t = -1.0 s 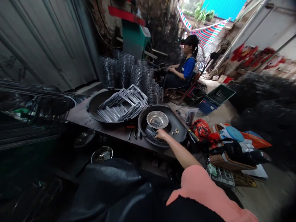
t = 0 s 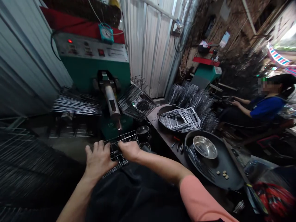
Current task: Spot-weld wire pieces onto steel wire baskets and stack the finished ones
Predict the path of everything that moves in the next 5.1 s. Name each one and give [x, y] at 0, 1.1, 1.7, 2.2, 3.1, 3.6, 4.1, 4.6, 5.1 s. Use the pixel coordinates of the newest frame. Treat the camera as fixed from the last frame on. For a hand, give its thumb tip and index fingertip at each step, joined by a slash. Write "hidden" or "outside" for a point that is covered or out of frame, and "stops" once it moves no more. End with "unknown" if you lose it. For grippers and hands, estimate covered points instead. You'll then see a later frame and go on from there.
steel wire basket: [118, 153] [121, 146] [121, 144] [121, 139] [117, 137] [115, 136] [107, 147] [97, 162] [102, 158]
small wire ring: [117, 150] [119, 143] [119, 141] [118, 134] [116, 139] [115, 141] hidden hidden hidden
small wire ring: hidden hidden hidden hidden [156, 150] [155, 158] [144, 155] [127, 145] [127, 145]
left hand: [115, 157]/[107, 144] [115, 149]/[111, 136] [116, 144]/[112, 133] [117, 137]/[110, 128] unknown
right hand: [123, 152]/[120, 149] [126, 148]/[124, 149] [124, 144]/[123, 144] [123, 138]/[118, 137] [154, 146]/[154, 147] [152, 157]/[152, 159] [143, 158]/[140, 159] [122, 149]/[124, 147] [123, 149]/[121, 149]

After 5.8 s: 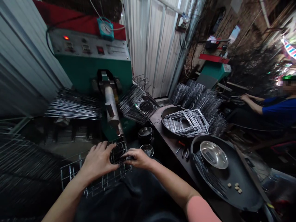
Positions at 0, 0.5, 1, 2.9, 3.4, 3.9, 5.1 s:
steel wire basket: [96, 170] [95, 166] [96, 164] hidden hidden [112, 156] [120, 157]
small wire ring: [119, 154] [116, 152] [115, 149] hidden hidden hidden hidden
small wire ring: hidden hidden hidden hidden [204, 169] [147, 153] [118, 157]
left hand: [115, 162]/[114, 146] [112, 158]/[112, 142] [113, 154]/[113, 139] unknown
right hand: [121, 165]/[119, 160] [119, 158]/[117, 156] [119, 154]/[119, 152] [204, 166]/[204, 166] [203, 173]/[204, 172] [151, 159]/[147, 153] [125, 161]/[122, 162]

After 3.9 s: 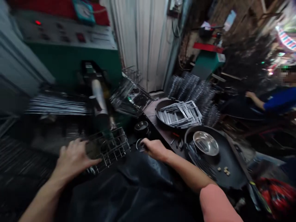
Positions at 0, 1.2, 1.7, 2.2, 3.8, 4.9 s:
steel wire basket: [105, 150] [113, 150] [114, 146] [114, 145] hidden [113, 146]
small wire ring: [140, 145] [111, 150] [111, 143] [110, 141] hidden hidden
left hand: [95, 160]/[84, 145] [107, 156]/[100, 142] [107, 149]/[103, 137] [108, 145]/[104, 134] unknown
right hand: [144, 151]/[140, 145] [118, 154]/[115, 155] [117, 148]/[116, 149] [116, 144]/[115, 144] [141, 162]/[137, 163] [122, 123]/[121, 122]

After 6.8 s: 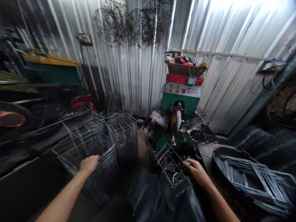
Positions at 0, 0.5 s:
steel wire basket: [173, 168] [174, 176]
right hand: [182, 161]/[187, 168] [183, 172]/[188, 182]

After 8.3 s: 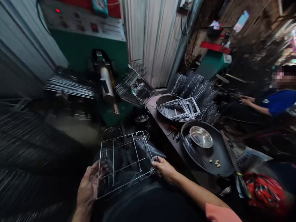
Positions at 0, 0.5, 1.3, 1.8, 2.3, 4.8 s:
left hand: [90, 164]/[99, 162] [103, 164]/[102, 162] [104, 163]/[103, 159] [105, 163]/[104, 161] [107, 163]/[105, 161] unknown
right hand: [150, 162]/[152, 162] [154, 158]/[153, 160] [150, 156]/[146, 148] [150, 160]/[144, 149] [150, 160]/[145, 150] [157, 110]/[155, 109]

